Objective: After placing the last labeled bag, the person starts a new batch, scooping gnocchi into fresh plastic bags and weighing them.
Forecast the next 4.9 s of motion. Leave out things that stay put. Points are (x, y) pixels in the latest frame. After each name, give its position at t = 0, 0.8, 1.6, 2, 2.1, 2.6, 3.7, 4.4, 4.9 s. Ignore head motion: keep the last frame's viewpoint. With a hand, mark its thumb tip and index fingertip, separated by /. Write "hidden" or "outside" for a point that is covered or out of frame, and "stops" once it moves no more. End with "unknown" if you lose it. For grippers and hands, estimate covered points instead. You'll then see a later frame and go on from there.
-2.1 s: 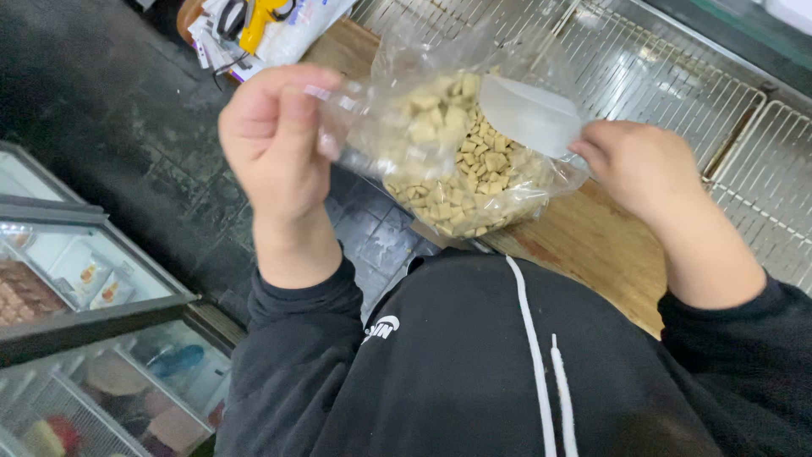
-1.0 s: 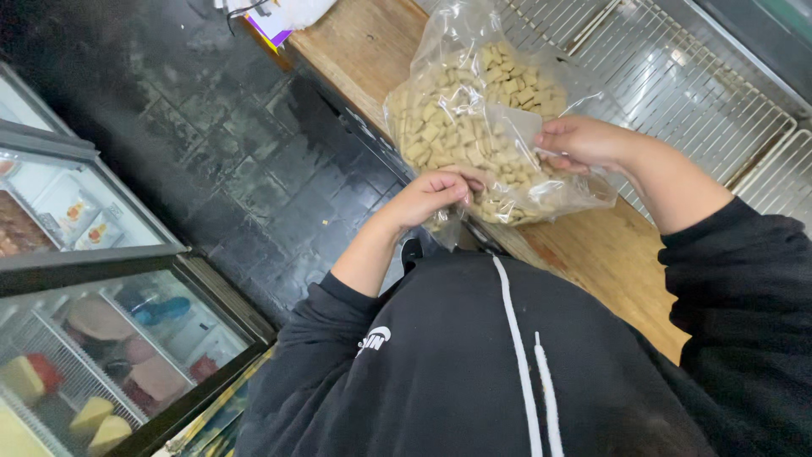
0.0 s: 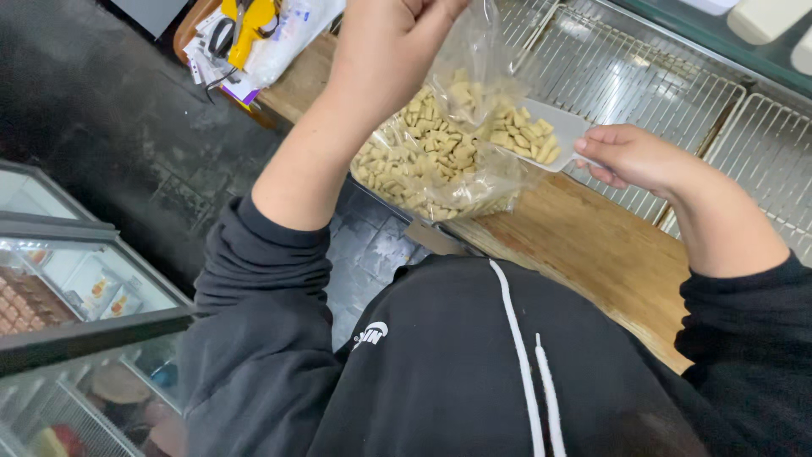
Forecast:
translucent white plastic scoop: (539, 135) (532, 145) (471, 99) (454, 88) (473, 77) (467, 115) (452, 141) (497, 124) (537, 153)
small clear bag of gnocchi: (472, 79) (439, 118) (449, 126) (428, 113) (411, 109) (333, 103) (395, 223) (375, 130) (442, 106)
left hand: (474, 3)/(420, 45) (445, 86)/(433, 105) (453, 88)/(461, 83) (430, 63)/(444, 67) (411, 44)/(426, 45) (276, 40)/(278, 74) (426, 195)/(430, 200) (394, 37)/(377, 59) (456, 30)/(423, 62)
right hand: (577, 151)/(580, 171) (588, 164)/(590, 189) (488, 90)/(538, 101) (504, 106)/(537, 113) (529, 97)/(596, 107) (506, 139)/(523, 147) (475, 149)/(486, 166) (529, 141)/(538, 168) (581, 173)/(592, 200)

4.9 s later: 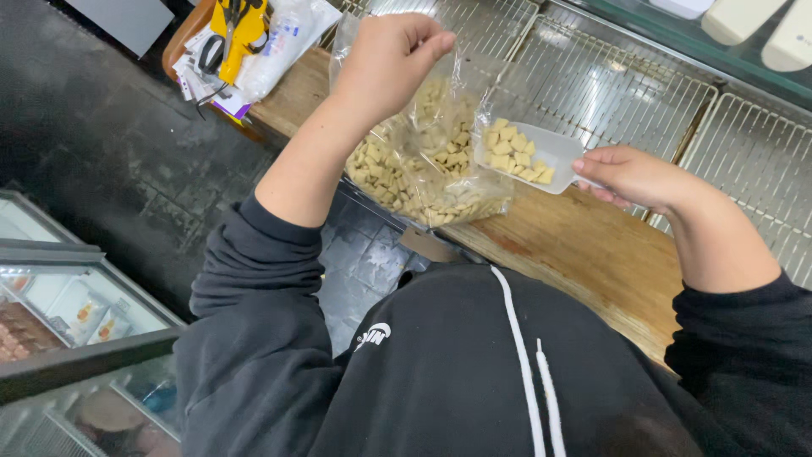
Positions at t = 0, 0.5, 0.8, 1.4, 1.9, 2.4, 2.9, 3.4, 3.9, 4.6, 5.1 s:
translucent white plastic scoop: (533, 156) (531, 154) (501, 137) (487, 132) (487, 102) (467, 82) (492, 96) (495, 147) (436, 144) stops
small clear bag of gnocchi: (440, 114) (443, 135) (434, 140) (438, 143) (454, 132) (449, 127) (439, 114) (435, 96) (457, 91) (507, 174) (635, 278)
left hand: (452, 41)/(421, 72) (457, 99)/(451, 105) (455, 105)/(451, 114) (465, 93)/(448, 115) (468, 86)/(472, 97) (451, 79)/(457, 58) (425, 74)/(441, 41) (404, 23)/outside (422, 3)/outside (509, 140)/(515, 142) (661, 273)/(636, 242)
right hand: (575, 174)/(587, 199) (582, 167)/(589, 195) (546, 153)/(555, 179) (519, 144)/(531, 171) (506, 89)/(551, 101) (493, 86)/(521, 92) (531, 97)/(580, 115) (520, 178)/(548, 184) (476, 140)/(482, 125) (580, 187)/(567, 181) (777, 341)/(770, 320)

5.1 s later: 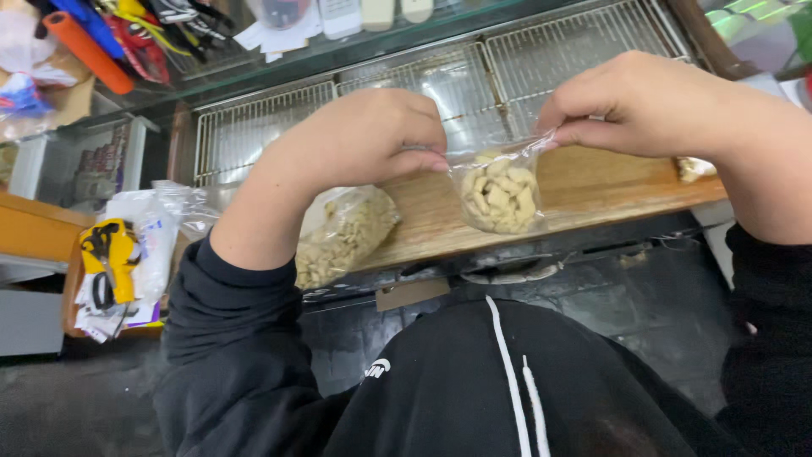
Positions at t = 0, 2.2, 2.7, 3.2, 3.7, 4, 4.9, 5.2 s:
small clear bag of gnocchi: (499, 190) outside outside outside hidden hidden hidden hidden
smartphone in red case: hidden hidden hidden outside (772, 178) (655, 168) (408, 226) (391, 237)
left hand: (451, 171)/(428, 166) outside outside outside (705, 180)/(695, 182) (570, 245)/(566, 243) (449, 262)/(382, 239) (437, 264)/(367, 256)

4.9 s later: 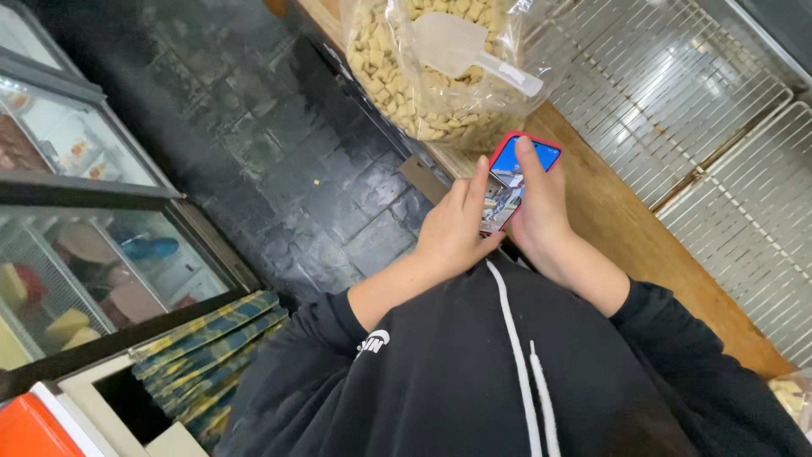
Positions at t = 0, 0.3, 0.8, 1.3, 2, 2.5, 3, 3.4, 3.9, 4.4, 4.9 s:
translucent white plastic scoop: (457, 46) (457, 46) (457, 46) (458, 45) (452, 69) (463, 66) (500, 56) (558, 112) (665, 252) (802, 366) outside
smartphone in red case: (515, 182) (493, 172) (460, 166) outside outside outside outside outside hidden hidden hidden
left hand: (499, 242)/(484, 163) (491, 232)/(456, 159) (467, 223)/(412, 148) (325, 40)/outside (354, 38)/(343, 11) (373, 32)/(362, 2) (351, 37)/(345, 11) (334, 57)/(326, 20) (528, 266)/(560, 257) (676, 390)/(697, 400) outside
right hand: (519, 152)/(525, 155) (469, 214)/(503, 156) (455, 222)/(470, 145) (482, 77)/(510, 53) (476, 90)/(477, 90) (497, 85)/(488, 90) (524, 93)/(520, 119) (566, 174)/(547, 180) (602, 280)/(597, 272) (736, 370)/(715, 371) outside

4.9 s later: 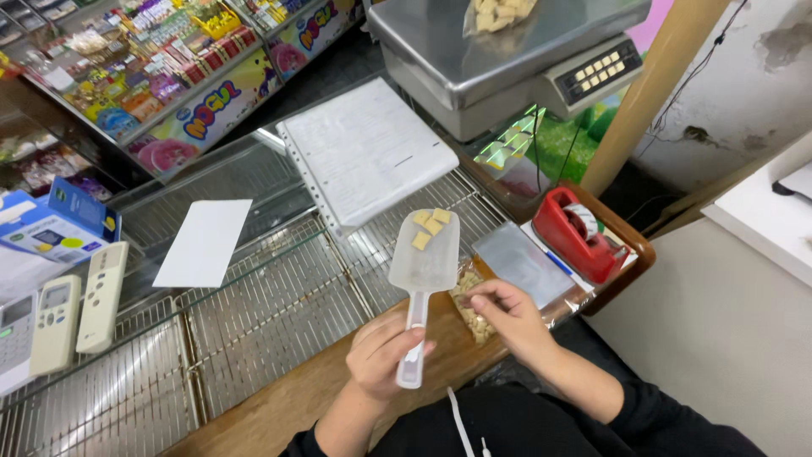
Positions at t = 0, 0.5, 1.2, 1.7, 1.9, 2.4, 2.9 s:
translucent white plastic scoop: (424, 260) (410, 122) (478, 41) (493, 1) outside outside (446, 40)
small clear bag of gnocchi: (500, 13) outside outside stops
left hand: (434, 352)/(423, 339) (383, 227)/(370, 208) (420, 106)/(410, 95) (455, 33)/(451, 22) (467, 11)/outside (465, 8)/outside (384, 115)/(385, 100)
right hand: (476, 307)/(467, 299) (505, 36)/(508, 16) (578, 137)/(589, 109) (583, 287)/(581, 272) (586, 294)/(585, 274) (586, 297)/(582, 279) (579, 299)/(574, 284)

